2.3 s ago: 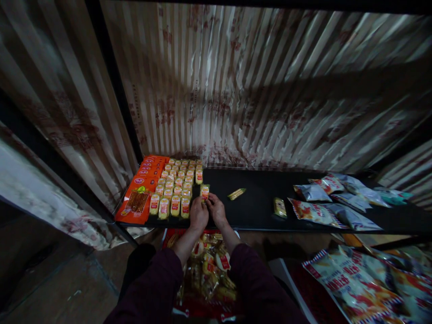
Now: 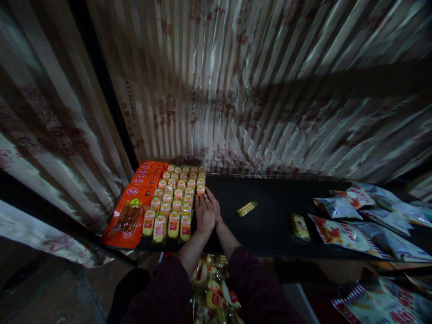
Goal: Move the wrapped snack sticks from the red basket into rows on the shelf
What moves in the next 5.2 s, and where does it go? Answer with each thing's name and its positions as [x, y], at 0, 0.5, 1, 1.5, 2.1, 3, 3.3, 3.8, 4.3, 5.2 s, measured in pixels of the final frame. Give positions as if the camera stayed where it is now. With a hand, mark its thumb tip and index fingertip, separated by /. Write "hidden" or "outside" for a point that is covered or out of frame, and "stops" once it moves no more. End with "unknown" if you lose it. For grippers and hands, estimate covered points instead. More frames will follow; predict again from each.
left hand: [213, 200]/[211, 186] [213, 199]/[212, 191] [223, 205]/[217, 193] unknown
right hand: [205, 198]/[202, 190] [206, 199]/[206, 189] [209, 206]/[207, 194] unknown

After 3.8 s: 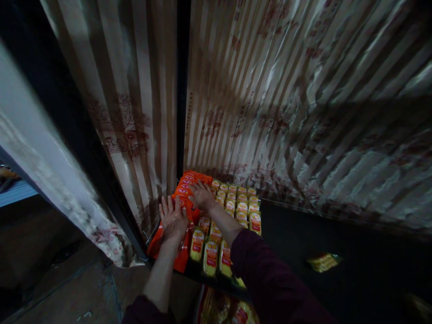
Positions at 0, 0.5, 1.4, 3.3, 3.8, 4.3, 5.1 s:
left hand: [183, 209]/[177, 198] [180, 205]/[173, 197] [176, 204]/[171, 200] [177, 204]/[172, 205] [176, 203]/[173, 203] [171, 202]/[171, 201] [172, 202]/[172, 196]
right hand: [190, 196]/[190, 185] [182, 193]/[180, 179] unknown

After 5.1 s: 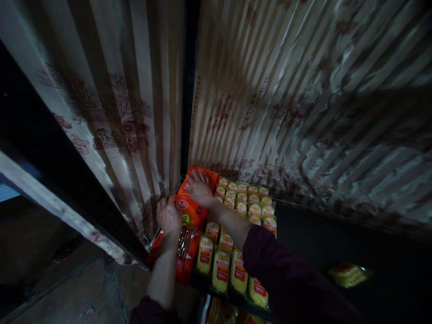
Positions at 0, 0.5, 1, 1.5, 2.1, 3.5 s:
left hand: [175, 202]/[174, 196] [177, 203]/[177, 196] [175, 232]/[181, 217] [166, 270]/[171, 251] [178, 242]/[181, 226] [197, 206]/[195, 197]
right hand: [187, 185]/[187, 176] [185, 188]/[189, 178] [179, 271]/[185, 239] [178, 309]/[184, 273] [182, 305]/[185, 270] [188, 183]/[191, 176]

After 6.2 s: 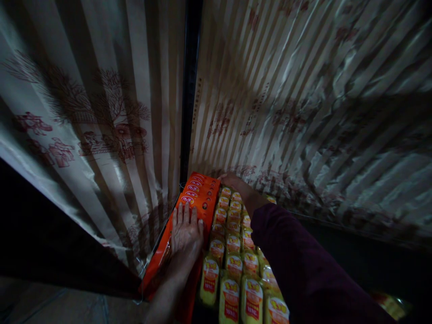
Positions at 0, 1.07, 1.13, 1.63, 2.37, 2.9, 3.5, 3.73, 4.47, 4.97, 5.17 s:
left hand: [198, 219]/[194, 207] [198, 220]/[194, 209] [198, 220]/[194, 209] [198, 223]/[194, 209] [185, 241]/[182, 223] unknown
right hand: [217, 182]/[215, 183] [209, 179]/[208, 180] [209, 178]/[208, 179] [223, 186]/[217, 185] [198, 221]/[195, 212] [173, 267]/[174, 239] [301, 323]/[292, 283] [281, 305]/[278, 272] [303, 296]/[302, 265] [301, 253]/[299, 236] [296, 240]/[293, 228]

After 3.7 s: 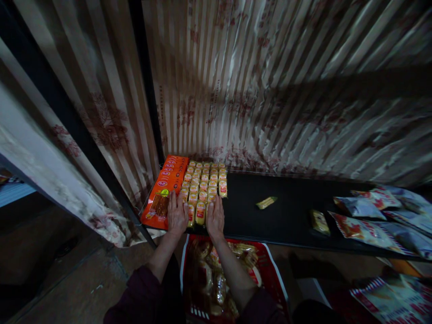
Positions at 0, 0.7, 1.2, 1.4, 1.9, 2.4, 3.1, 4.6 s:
left hand: [185, 204]/[180, 193] [196, 198]/[192, 184] [211, 187]/[208, 177] [209, 182]/[207, 172] [208, 181]/[205, 173] unknown
right hand: [213, 204]/[217, 196] [222, 198]/[227, 189] [228, 184]/[232, 179] [228, 180]/[231, 176] [225, 180]/[227, 175] [228, 169]/[230, 166] [230, 171]/[231, 169] [207, 216]/[211, 202]

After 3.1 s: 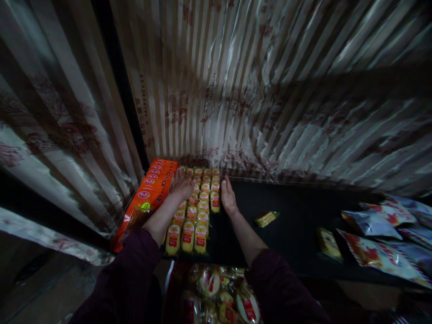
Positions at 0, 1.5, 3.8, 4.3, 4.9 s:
yellow wrapped snack with red label: hidden hidden [209, 311] outside [227, 317]
left hand: [194, 181]/[191, 173] [177, 254]/[172, 231] [206, 309]/[207, 291] unknown
right hand: [224, 181]/[225, 177] [194, 242]/[200, 222] unknown

